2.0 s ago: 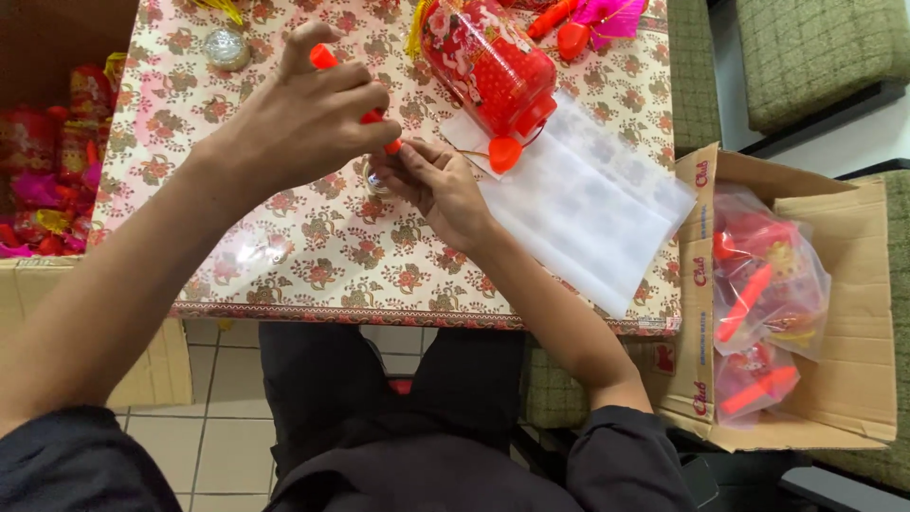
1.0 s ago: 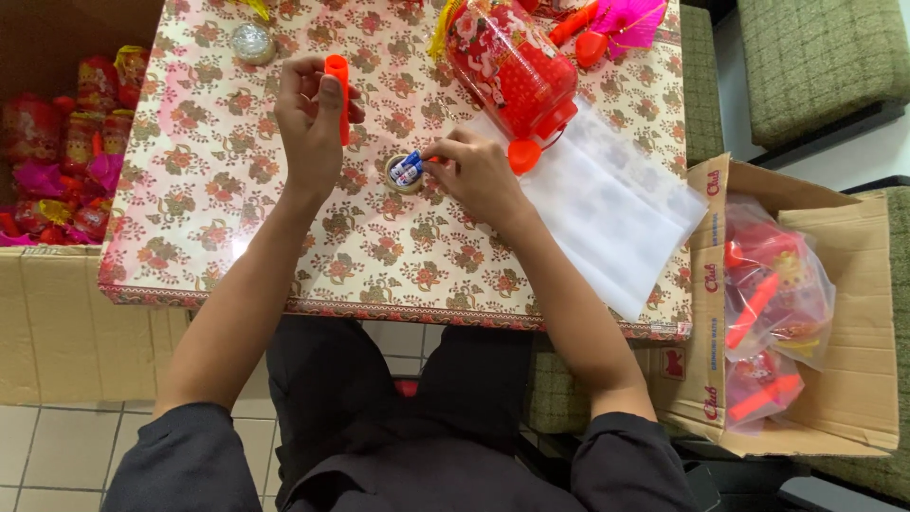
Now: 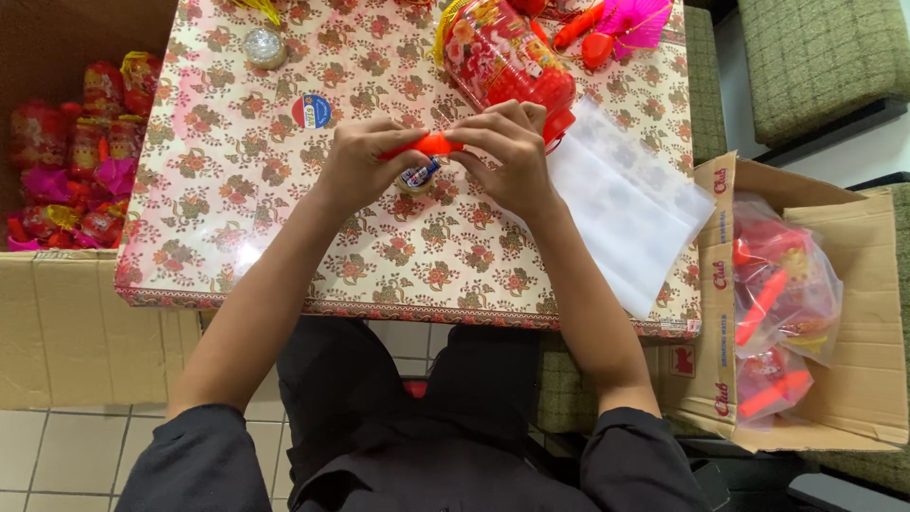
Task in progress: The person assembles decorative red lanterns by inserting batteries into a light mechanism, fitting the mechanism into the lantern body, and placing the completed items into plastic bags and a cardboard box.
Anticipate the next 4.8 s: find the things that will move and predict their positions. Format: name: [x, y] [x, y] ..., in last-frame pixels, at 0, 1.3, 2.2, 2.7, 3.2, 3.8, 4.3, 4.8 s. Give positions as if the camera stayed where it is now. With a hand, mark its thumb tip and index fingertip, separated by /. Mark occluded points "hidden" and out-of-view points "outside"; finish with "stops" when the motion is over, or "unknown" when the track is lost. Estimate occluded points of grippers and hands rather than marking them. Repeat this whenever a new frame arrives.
red tube lantern handle: [412, 146] [404, 123] [414, 126] [408, 132] [422, 125] [419, 135] stops
left hand: [428, 157]/[426, 136] [391, 124]/[363, 50] [395, 124]/[396, 98] [343, 95]/[384, 80] [393, 125]/[402, 97] [392, 116]/[406, 115] [384, 117]/[408, 108] [411, 133]/[410, 122]
right hand: [442, 155]/[445, 136] [450, 157]/[462, 136] [462, 150]/[474, 131] [456, 152]/[468, 144] [471, 142]/[481, 126] [458, 149]/[467, 133] stops

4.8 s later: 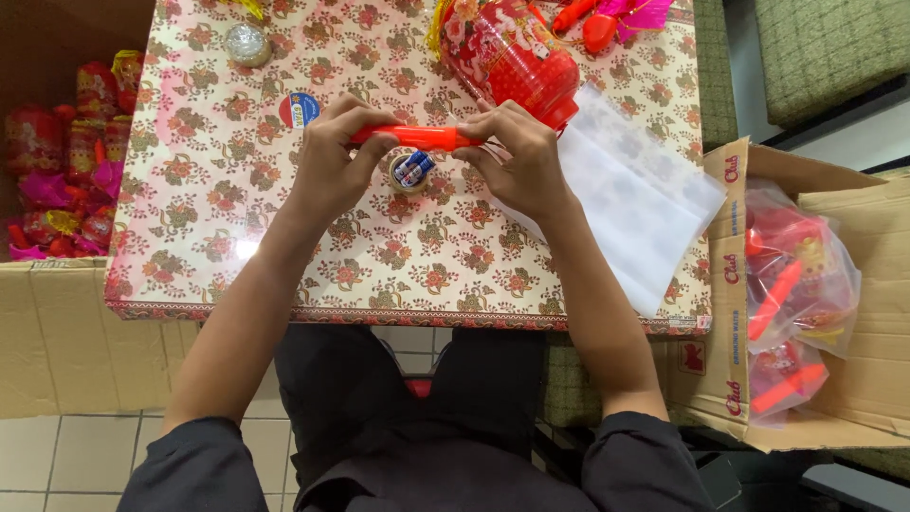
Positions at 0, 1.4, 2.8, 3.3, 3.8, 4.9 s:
red lantern with yellow tassel: [510, 60] [455, 59] [373, 72] [395, 75] [457, 137] [417, 104]
red tube lantern handle: [412, 138] [363, 115] [320, 147] [349, 126] [389, 165] hidden
white wiping tissue: hidden hidden [489, 122] [445, 130] [530, 49] outside
left hand: [399, 132]/[398, 121] [395, 138]/[401, 124] [332, 106]/[318, 24] [381, 121]/[334, 34] [420, 188]/[401, 67] [364, 136]/[397, 79]
right hand: [451, 150]/[459, 131] [513, 90]/[498, 76] [484, 127]/[496, 96] [458, 151]/[454, 128] [519, 86]/[560, 4] [487, 24]/outside

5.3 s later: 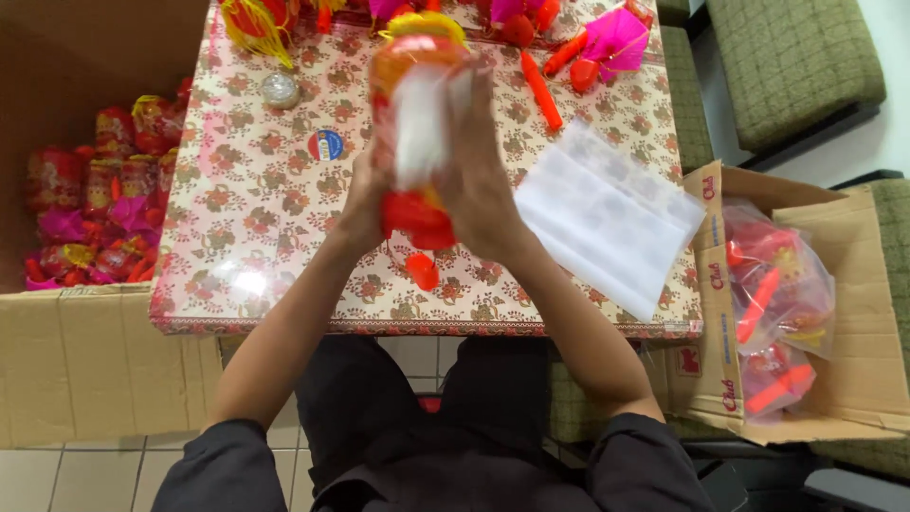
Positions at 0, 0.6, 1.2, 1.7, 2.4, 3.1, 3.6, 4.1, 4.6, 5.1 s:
red lantern with yellow tassel: [419, 138] [444, 156] [386, 130] [458, 173] [416, 143] [423, 158] [435, 156] [393, 144] [412, 156] [338, 106]
white wiping tissue: [419, 125] [501, 46] [410, 206] [523, 43] [461, 199] [473, 87] [485, 103] [427, 172] [474, 81] [490, 86]
left hand: [390, 167]/[413, 136] [392, 184]/[441, 151] [340, 165]/[403, 128] [427, 189]/[444, 131] [359, 152]/[409, 121] [384, 199]/[423, 154] [402, 185]/[432, 142] [366, 167]/[399, 131] [391, 180]/[421, 144] [297, 127]/[336, 92]
right hand: [433, 163]/[453, 93] [512, 84]/[489, 62] [436, 235]/[431, 149] [522, 87]/[516, 61] [468, 248]/[451, 178] [481, 147]/[480, 97] [479, 150]/[497, 91] [421, 219]/[451, 147] [466, 142]/[427, 127] [487, 100]/[486, 108]

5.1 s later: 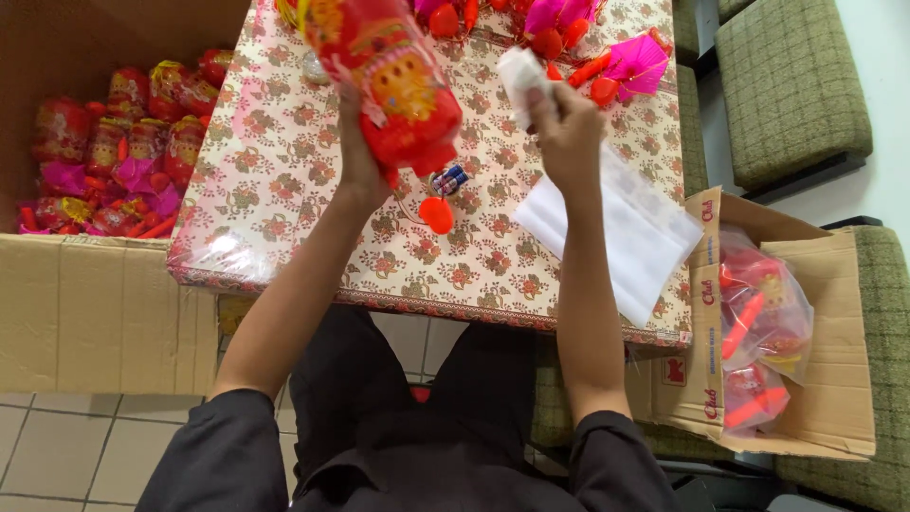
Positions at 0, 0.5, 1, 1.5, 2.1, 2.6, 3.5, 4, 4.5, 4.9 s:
red lantern with yellow tassel: [387, 78] [398, 78] [617, 151] [861, 311] [772, 174] [782, 155] [750, 109] [676, 99] [698, 109] [658, 109]
red tube lantern handle: hidden hidden [562, 197] [775, 290] hidden hidden hidden hidden hidden hidden
white wiping tissue: [523, 82] [476, 140] stops
clear plastic bag: [623, 232] [623, 232] [623, 232] [623, 232] [636, 253] [642, 242] [780, 233] [718, 242] [683, 248] [680, 225]
left hand: [351, 90]/[383, 67] [359, 88]/[385, 64] [561, 129]/[592, 133] [794, 265]/[801, 225] [811, 147]/[744, 99] [806, 126]/[766, 86] [760, 51]/[773, 36] [725, 42]/[754, 39] [708, 48]/[731, 62] [652, 72]/[668, 82]
right hand: [527, 90]/[521, 100] [465, 155]/[481, 105] [680, 145]/[663, 114] outside [657, 280]/[642, 255] [643, 273]/[635, 268] [740, 242]/[724, 209] unknown

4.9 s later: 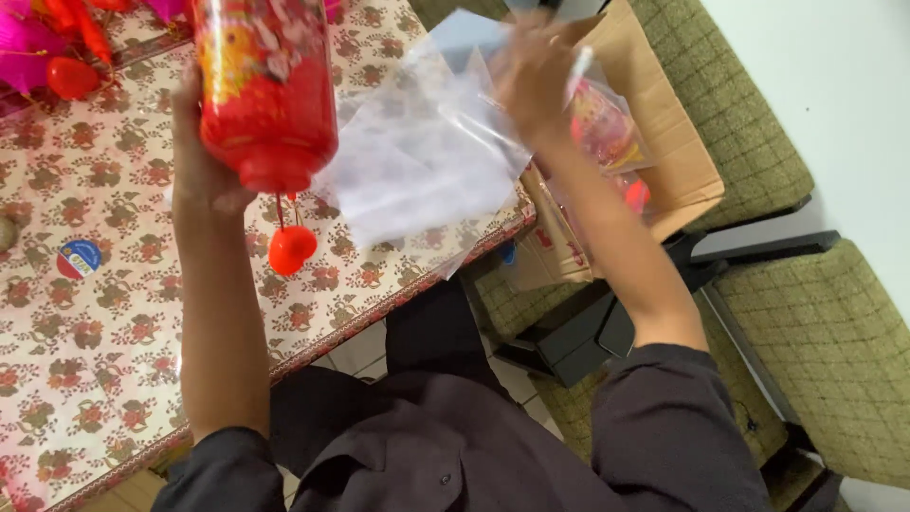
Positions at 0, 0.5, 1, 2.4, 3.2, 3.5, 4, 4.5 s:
red lantern with yellow tassel: [266, 85] [272, 150] [261, 232] [316, 173] [305, 129] [322, 117] [348, 86] [302, 58]
red tube lantern handle: hidden hidden hidden hidden hidden [326, 186] [301, 107] hidden
clear plastic bag: [434, 135] [439, 127] [401, 138] [320, 119] [273, 90] [314, 84] [338, 92] [292, 88]
left hand: [196, 72]/[259, 40] [210, 157]/[271, 140] [231, 236]/[284, 206] [305, 181]/[258, 140] [286, 166]/[268, 142] [315, 162]/[275, 152] [273, 107]/[289, 88] unknown
right hand: [527, 52]/[524, 36] [396, 242]/[403, 235] [365, 199]/[375, 198] [366, 168]/[350, 144] [327, 188]/[324, 120] [329, 178]/[350, 101] [379, 39]/[392, 23] [366, 49]/outside

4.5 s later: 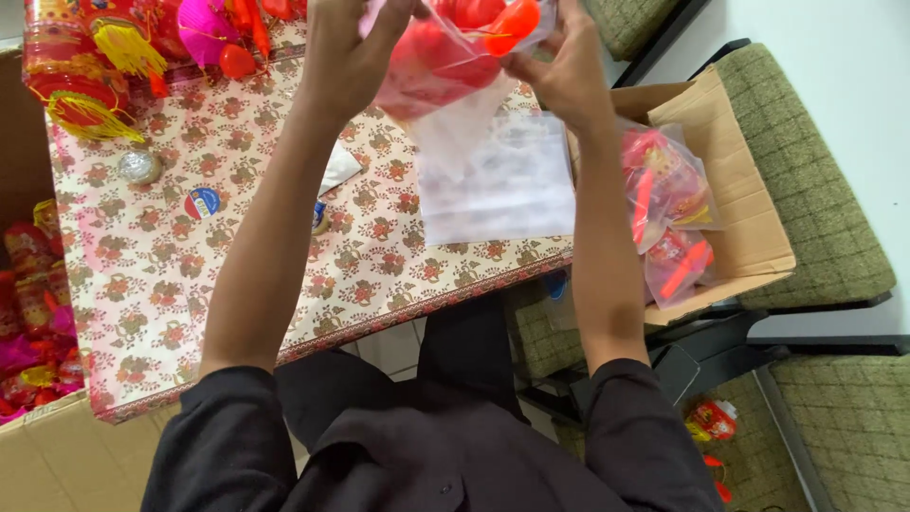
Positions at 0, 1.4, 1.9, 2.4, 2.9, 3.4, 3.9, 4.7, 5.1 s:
red lantern with yellow tassel: [441, 60] [497, 98] [512, 90] [510, 139] [482, 136] [493, 135] [497, 135] [543, 133] [539, 138]
red tube lantern handle: hidden [431, 142] [441, 126] [433, 177] [423, 175] [433, 174] [441, 180] [493, 170] [482, 168]
clear plastic bag: [448, 68] [494, 84] [510, 80] [495, 104] [500, 81] [503, 76] [487, 79] [537, 73] [552, 80]
right hand: [495, 60]/outside outside/[665, 21] outside outside/[611, 12] [590, 63]/[576, 44] [651, 10]/[630, 8] [623, 19]/[635, 2] outside [630, 132]/[613, 111]

